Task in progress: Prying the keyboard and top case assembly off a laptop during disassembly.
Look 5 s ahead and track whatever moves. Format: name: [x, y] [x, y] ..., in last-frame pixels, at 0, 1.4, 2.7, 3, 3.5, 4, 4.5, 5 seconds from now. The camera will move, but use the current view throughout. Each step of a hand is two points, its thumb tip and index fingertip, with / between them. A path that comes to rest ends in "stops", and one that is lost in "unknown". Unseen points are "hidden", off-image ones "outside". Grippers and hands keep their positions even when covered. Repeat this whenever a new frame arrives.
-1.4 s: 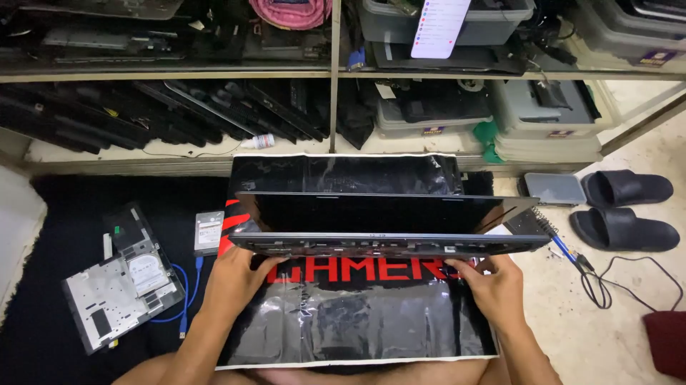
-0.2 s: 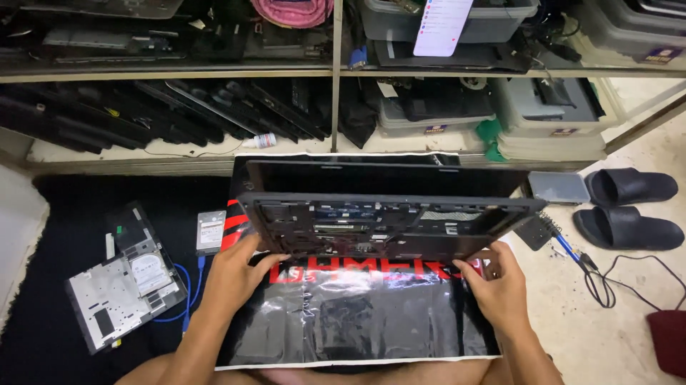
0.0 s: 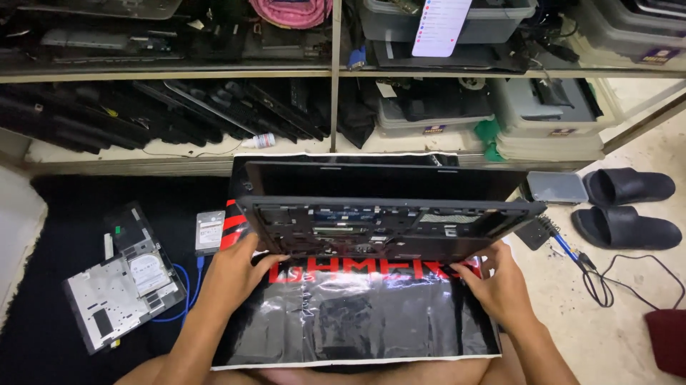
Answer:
right hand: [456, 270]/[481, 243] [450, 265]/[466, 265] [451, 261]/[469, 249] [454, 263]/[465, 250] [447, 263]/[465, 238] [448, 263]/[457, 246] stops

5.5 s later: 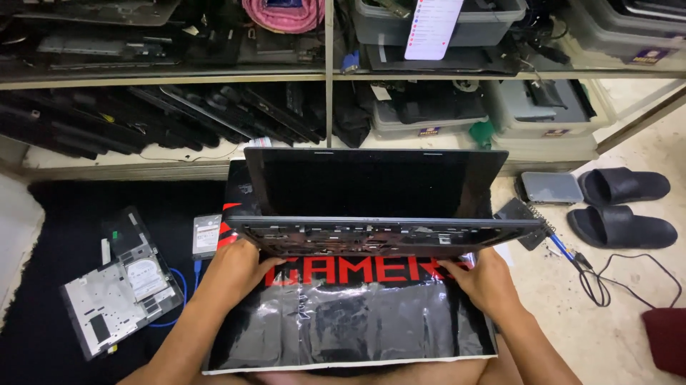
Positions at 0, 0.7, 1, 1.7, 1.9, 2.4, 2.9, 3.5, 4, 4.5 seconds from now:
left hand: [280, 263]/[261, 257] [281, 262]/[260, 249] [282, 260]/[269, 238] [283, 259]/[270, 229] [282, 261]/[266, 235] [282, 260]/[262, 250] [282, 258]/[266, 250] [252, 253]/[261, 232] [271, 241]/[274, 255] [270, 234]/[276, 246]
right hand: [440, 265]/[454, 244] [436, 265]/[454, 242] [438, 262]/[449, 249] [437, 260]/[455, 239] [439, 262]/[459, 235] [438, 262]/[449, 236] [441, 264]/[452, 243] [440, 262]/[454, 243] [441, 261]/[454, 244] [463, 244]/[455, 241]

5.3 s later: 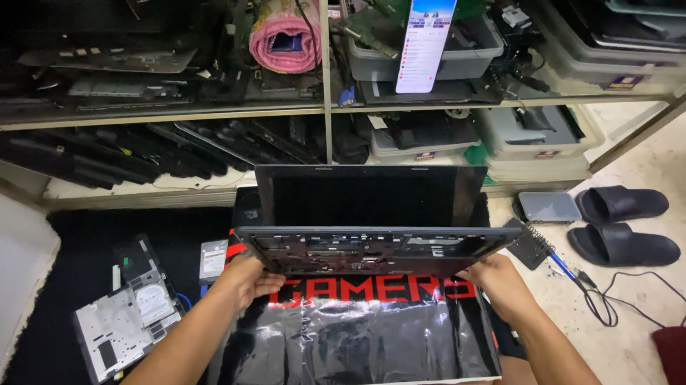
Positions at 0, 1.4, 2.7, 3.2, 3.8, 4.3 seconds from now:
left hand: [276, 252]/[283, 266] [288, 283]/[262, 267] [295, 308]/[261, 283] [293, 308]/[263, 282] [292, 304]/[268, 279] [292, 302]/[273, 280]
right hand: [465, 265]/[446, 255] [441, 284]/[450, 260] [451, 305]/[454, 256] [451, 305]/[455, 256] [452, 301]/[460, 260] [450, 299]/[454, 251]

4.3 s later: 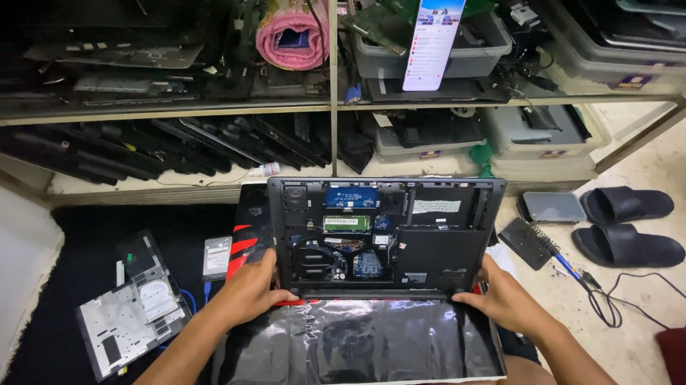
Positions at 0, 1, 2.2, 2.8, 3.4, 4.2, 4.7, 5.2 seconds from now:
black laptop: [382, 237] [455, 260] [451, 245] [441, 226] [442, 230] [389, 236] stops
left hand: [296, 299]/[277, 277] [343, 345]/[340, 309] [324, 330]/[330, 280] [297, 270]/[332, 255] [315, 316]/[324, 260] [296, 304]/[269, 291] [295, 301]/[278, 245] [295, 301]/[281, 272]
right hand: [454, 296]/[459, 249] [517, 311]/[525, 265] [514, 312]/[522, 268] [495, 308]/[499, 275] [489, 302]/[498, 277] [459, 298]/[467, 256] [453, 294]/[460, 249] [456, 299]/[466, 249]

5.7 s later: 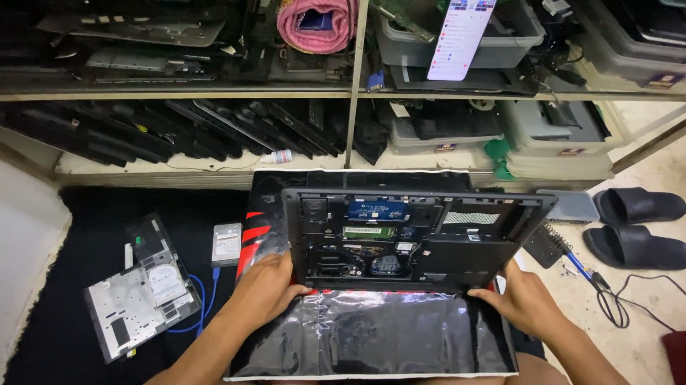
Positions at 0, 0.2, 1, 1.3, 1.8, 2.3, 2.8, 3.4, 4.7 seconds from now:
black laptop: [407, 237] [408, 240] [407, 250] [407, 248] [403, 241] [403, 244] [405, 244] [406, 250] [389, 242]
left hand: [308, 291]/[293, 264] [308, 292]/[298, 250] [308, 288]/[297, 253] [305, 289]/[291, 260] [306, 290]/[293, 259] [306, 290]/[293, 257] [302, 293]/[292, 279] [304, 260]/[310, 271] [297, 232]/[292, 218]
right hand: [474, 294]/[491, 247] [474, 294]/[490, 259] [473, 298]/[497, 283] [472, 297]/[495, 284] [471, 299]/[487, 264] [472, 297]/[487, 270] [472, 298]/[490, 276] [472, 298]/[490, 276] [481, 267]/[471, 245]

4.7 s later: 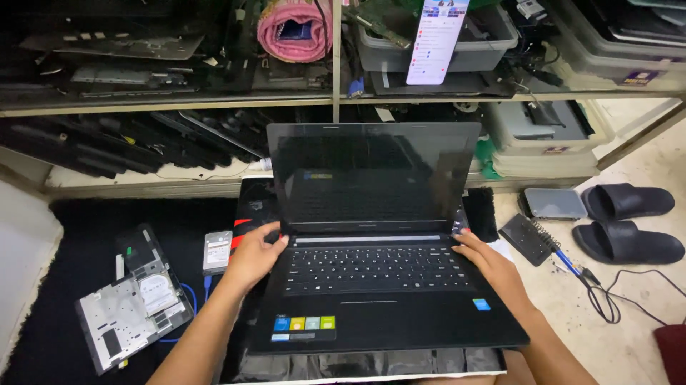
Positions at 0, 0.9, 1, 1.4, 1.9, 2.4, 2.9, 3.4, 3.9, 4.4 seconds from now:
black laptop: [377, 246] [372, 282] stops
left hand: [286, 239]/[282, 225] [287, 239]/[269, 250] [285, 240]/[278, 246] [284, 243]/[285, 240] [283, 246]/[285, 239] [288, 239]/[280, 245] [284, 243]/[279, 251] [275, 242]/[281, 233] [275, 243]/[278, 240] [272, 241]/[273, 253]
right hand: [469, 268]/[458, 246] [472, 277]/[454, 263] [468, 278]/[453, 263] [468, 281]/[454, 263] [465, 267]/[459, 255] [462, 234]/[458, 236] [462, 232]/[457, 238] [467, 236]/[458, 236] [506, 242]/[494, 233] [475, 262]/[459, 246]

